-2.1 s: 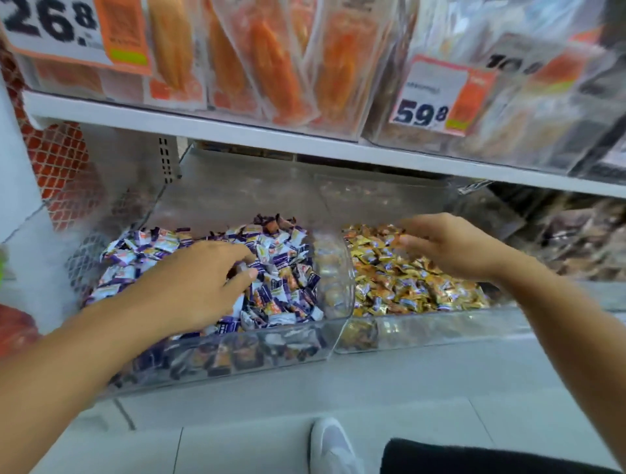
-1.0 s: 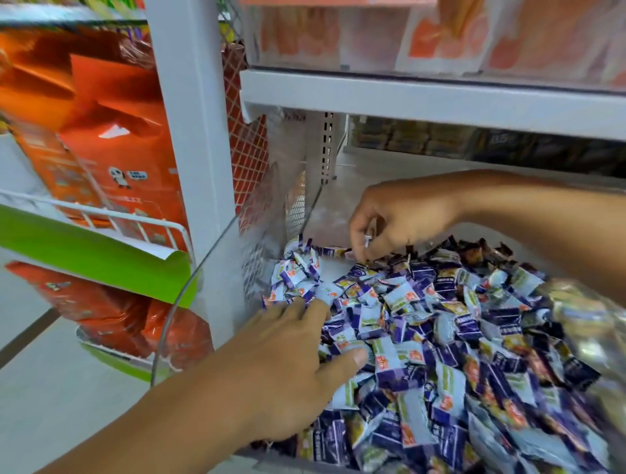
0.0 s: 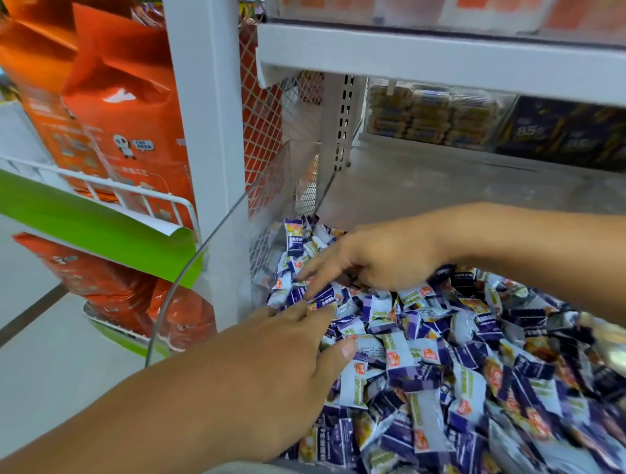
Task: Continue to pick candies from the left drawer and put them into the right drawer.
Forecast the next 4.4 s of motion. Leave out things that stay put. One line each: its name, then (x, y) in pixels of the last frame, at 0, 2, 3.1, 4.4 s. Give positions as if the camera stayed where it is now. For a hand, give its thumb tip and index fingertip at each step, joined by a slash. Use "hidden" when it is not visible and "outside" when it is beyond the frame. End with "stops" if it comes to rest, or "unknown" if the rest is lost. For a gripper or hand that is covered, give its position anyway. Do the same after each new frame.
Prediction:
left hand: (359, 338)/(346, 288) (347, 334)/(309, 354) (419, 307)/(366, 334) (459, 339)/(424, 312)
right hand: (358, 270)/(306, 294) (364, 268)/(325, 278) (427, 195)/(381, 226) (387, 214)/(399, 247)

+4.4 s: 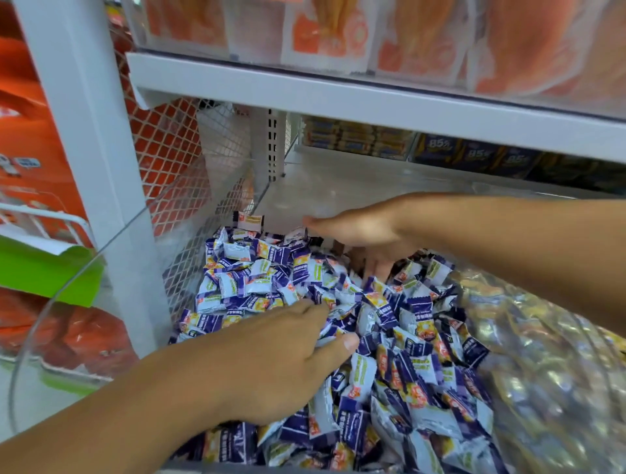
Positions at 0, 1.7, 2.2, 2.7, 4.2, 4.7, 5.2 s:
right hand: (300, 221)/(321, 250) (333, 186)/(336, 222) (329, 210)/(335, 255) (355, 222)/(366, 242) (389, 268)/(387, 273) (317, 317)/(317, 303) (443, 325)/(439, 303)

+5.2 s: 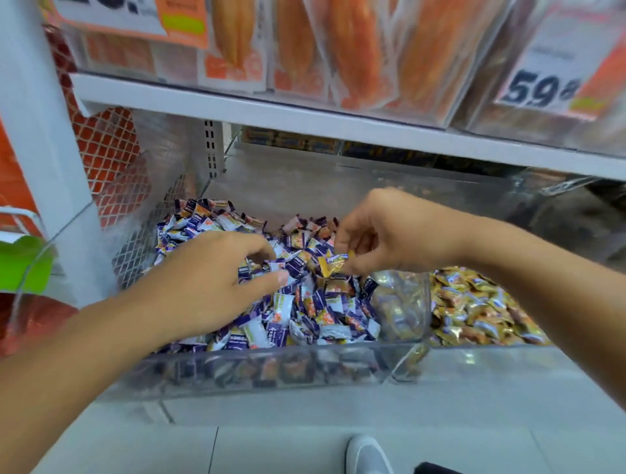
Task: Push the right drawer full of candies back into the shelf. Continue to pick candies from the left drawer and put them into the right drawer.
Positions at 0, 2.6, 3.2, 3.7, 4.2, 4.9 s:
left hand: (290, 274)/(276, 262) (292, 308)/(285, 300) (288, 320)/(279, 304) (290, 323)/(281, 309) (297, 333)/(289, 317) (279, 330)/(261, 309)
right hand: (343, 271)/(340, 256) (364, 291)/(355, 280) (369, 324)/(336, 313) (354, 211)/(309, 215) (371, 304)/(363, 304) (355, 356)/(285, 318)

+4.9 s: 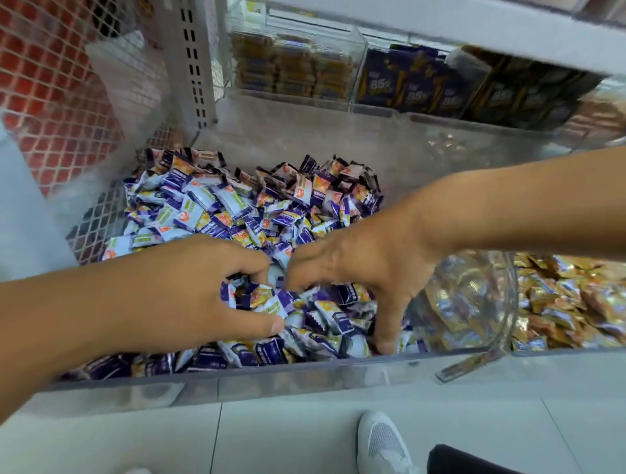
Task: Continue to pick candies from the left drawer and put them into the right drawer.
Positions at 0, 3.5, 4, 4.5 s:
right hand: (387, 354)/(295, 302) (289, 282)/(233, 248) (263, 272)/(246, 249) (282, 305)/(223, 277)

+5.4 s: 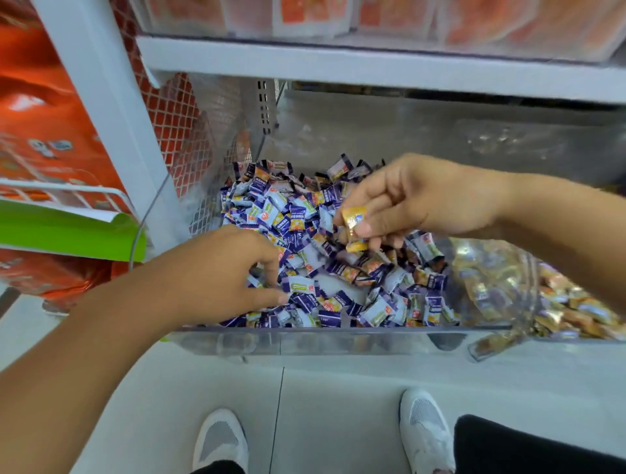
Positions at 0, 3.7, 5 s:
left hand: (295, 298)/(272, 288) (144, 268)/(218, 210) (333, 318)/(305, 252)
right hand: (361, 239)/(345, 230) (304, 230)/(278, 209) (417, 301)/(334, 276)

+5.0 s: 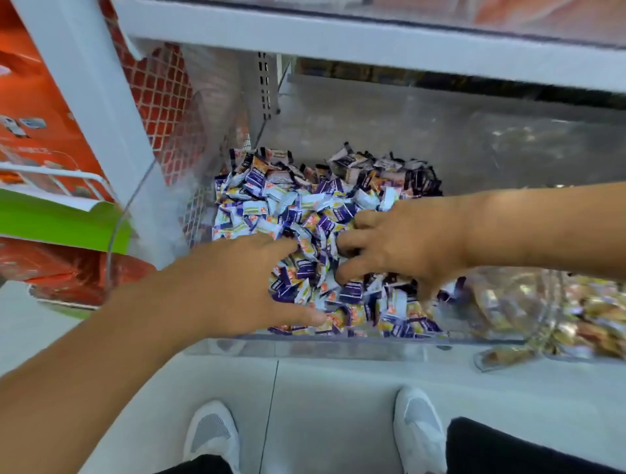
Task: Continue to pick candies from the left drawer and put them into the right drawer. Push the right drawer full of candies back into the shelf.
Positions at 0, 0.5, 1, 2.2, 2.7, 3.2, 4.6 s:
clear drawer of purple-and-white candies: (328, 225) (328, 225) (328, 225) (328, 225) (324, 226) (343, 249) (364, 212)
clear drawer of gold candies: (562, 274) (562, 274) (562, 274) (562, 274) (562, 274) (562, 274) (623, 252)
left hand: (329, 326)/(301, 251) (248, 223)/(245, 195) (270, 183)/(275, 168) (289, 235)/(260, 252) (306, 268)/(292, 227) (285, 327)/(304, 325) (530, 303)/(501, 283)
right hand: (418, 307)/(332, 277) (342, 178)/(384, 158) (311, 294)/(284, 248) (323, 249)/(307, 213) (384, 270)/(387, 244) (415, 331)/(426, 329) (603, 312)/(621, 299)

